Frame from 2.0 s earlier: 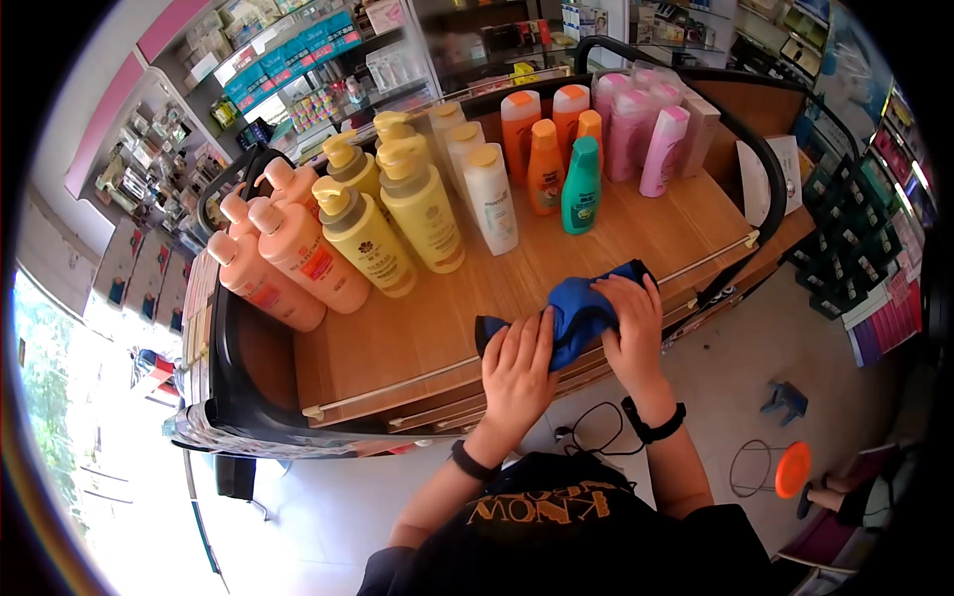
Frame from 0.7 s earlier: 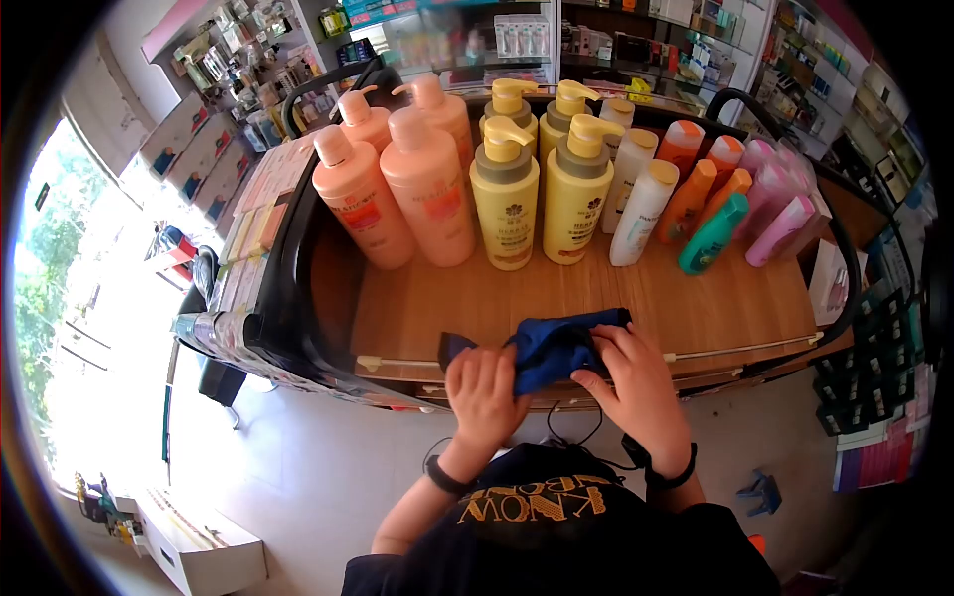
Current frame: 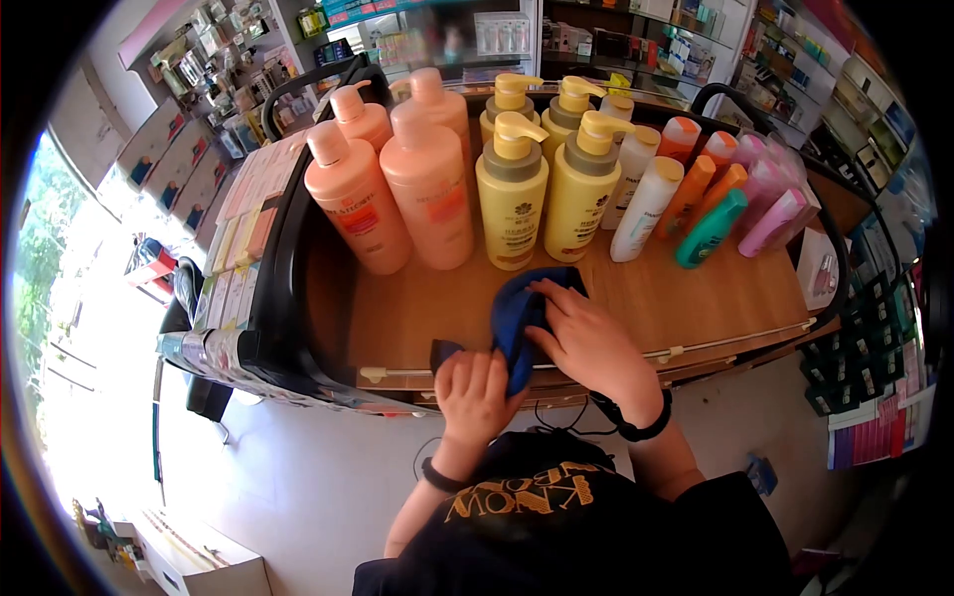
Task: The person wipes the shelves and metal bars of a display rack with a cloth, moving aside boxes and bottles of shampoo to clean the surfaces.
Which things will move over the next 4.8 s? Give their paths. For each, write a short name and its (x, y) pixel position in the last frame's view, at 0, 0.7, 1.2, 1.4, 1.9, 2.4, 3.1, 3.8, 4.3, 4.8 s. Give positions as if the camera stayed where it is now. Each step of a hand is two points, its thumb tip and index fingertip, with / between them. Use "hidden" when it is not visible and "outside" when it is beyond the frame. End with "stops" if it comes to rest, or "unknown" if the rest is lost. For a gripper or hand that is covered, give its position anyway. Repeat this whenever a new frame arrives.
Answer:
blue cleaning cloth: (514, 319) (484, 353) (587, 342) (582, 347) (466, 341) (427, 344) (450, 360) (381, 353) (380, 361) (403, 347)
left hand: (521, 377)/(499, 349) (464, 376)/(444, 351) (565, 375)/(554, 348) (559, 378)/(551, 341) (440, 379)/(434, 343) (429, 391)/(417, 353) (420, 390)/(425, 355) (393, 401)/(379, 364) (389, 401)/(378, 366) (392, 390)/(378, 355)
right hand: (529, 328)/(541, 292) (533, 369)/(545, 361) (624, 351)/(633, 344) (614, 348)/(630, 346) (479, 356)/(512, 322) (428, 352)/(456, 314) (472, 367)/(496, 340) (375, 332)/(365, 311) (371, 345)/(373, 331) (395, 333)/(419, 305)

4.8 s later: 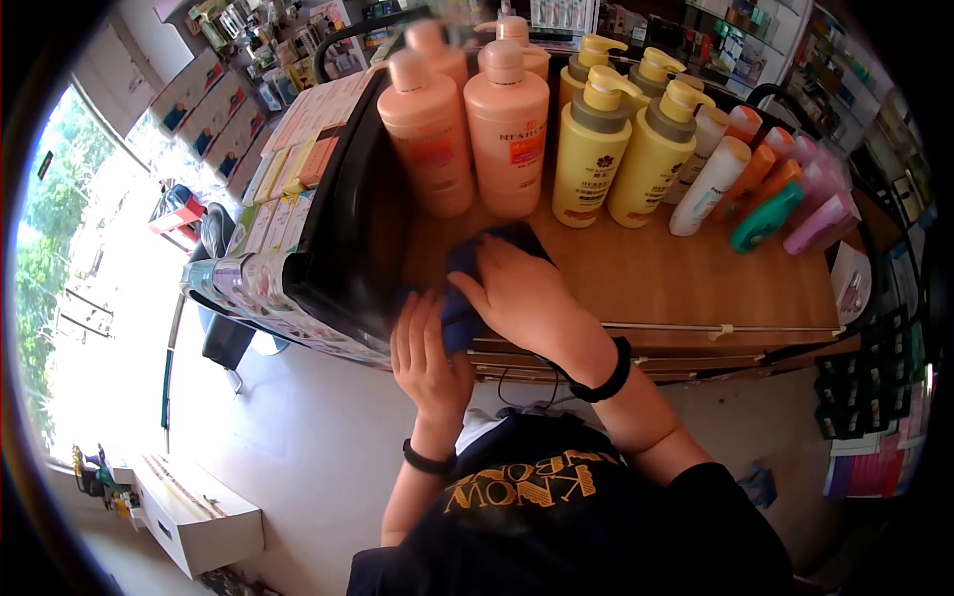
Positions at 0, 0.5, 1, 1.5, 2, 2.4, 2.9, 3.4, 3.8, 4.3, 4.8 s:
blue cleaning cloth: (462, 291) (561, 303) (463, 286) (469, 286) (639, 299) (615, 298) (498, 267) (515, 282) (534, 302) (645, 289) (633, 306)
left hand: (444, 336)/(436, 296) (534, 342)/(536, 295) (446, 343)/(442, 300) (447, 335)/(440, 292) (607, 324)/(606, 296) (585, 315)/(577, 293) (458, 270)/(438, 261) (463, 265)/(442, 276) (489, 280)/(464, 299) (626, 302)/(592, 268) (580, 280)/(553, 300)
right hand: (456, 275)/(481, 251) (581, 320)/(605, 288) (460, 279)/(485, 239) (484, 293)/(484, 266) (677, 315)/(687, 304) (652, 320)/(672, 324) (510, 328)/(534, 275) (536, 344)/(559, 313) (558, 340)/(584, 327) (686, 314)/(693, 306) (673, 364)/(679, 331)

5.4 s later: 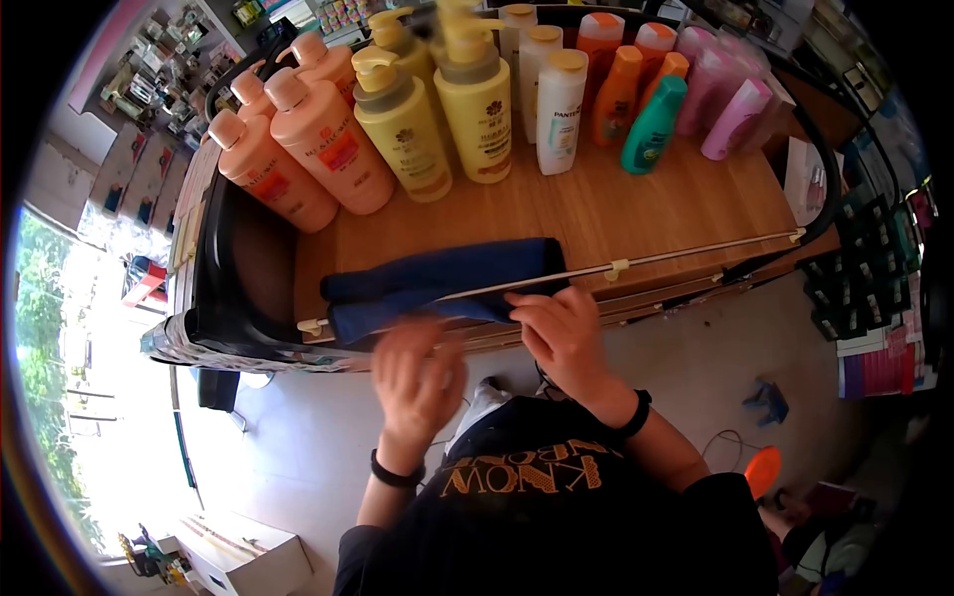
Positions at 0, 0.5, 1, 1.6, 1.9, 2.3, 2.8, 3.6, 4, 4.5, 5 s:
blue cleaning cloth: (444, 286) (483, 282) (402, 315) (469, 305) (465, 308) (404, 307) (451, 305) (571, 303) (616, 293) (580, 305) (592, 291)
left hand: (448, 349)/(458, 330) (518, 333)/(531, 296) (401, 348)/(380, 325) (433, 343)/(434, 300) (420, 346)/(426, 294) (380, 349)/(363, 311) (421, 353)/(412, 300) (556, 317)/(555, 279) (591, 312)/(590, 277) (539, 331)/(544, 284) (566, 304)/(557, 266)
right hand: (524, 322)/(517, 309) (568, 331)/(565, 328) (475, 356)/(471, 354) (564, 324)/(554, 303) (532, 349)/(510, 285) (445, 333)/(419, 280) (514, 330)/(488, 270) (628, 327)/(606, 306) (672, 303)/(655, 256) (642, 312)/(626, 265) (644, 300)/(624, 251)

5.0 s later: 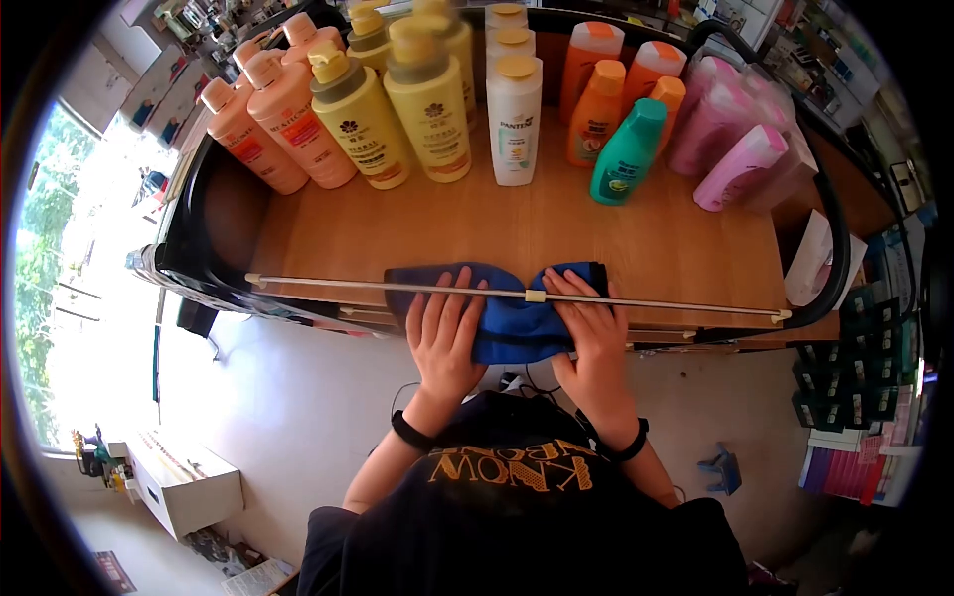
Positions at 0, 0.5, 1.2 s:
blue cleaning cloth: (507, 316) (521, 313) (464, 304)
left hand: (480, 321)/(478, 281) (499, 315)/(504, 272) (430, 324)/(445, 285)
right hand: (564, 340)/(550, 283) (565, 347)/(562, 311) (521, 322)/(501, 264)

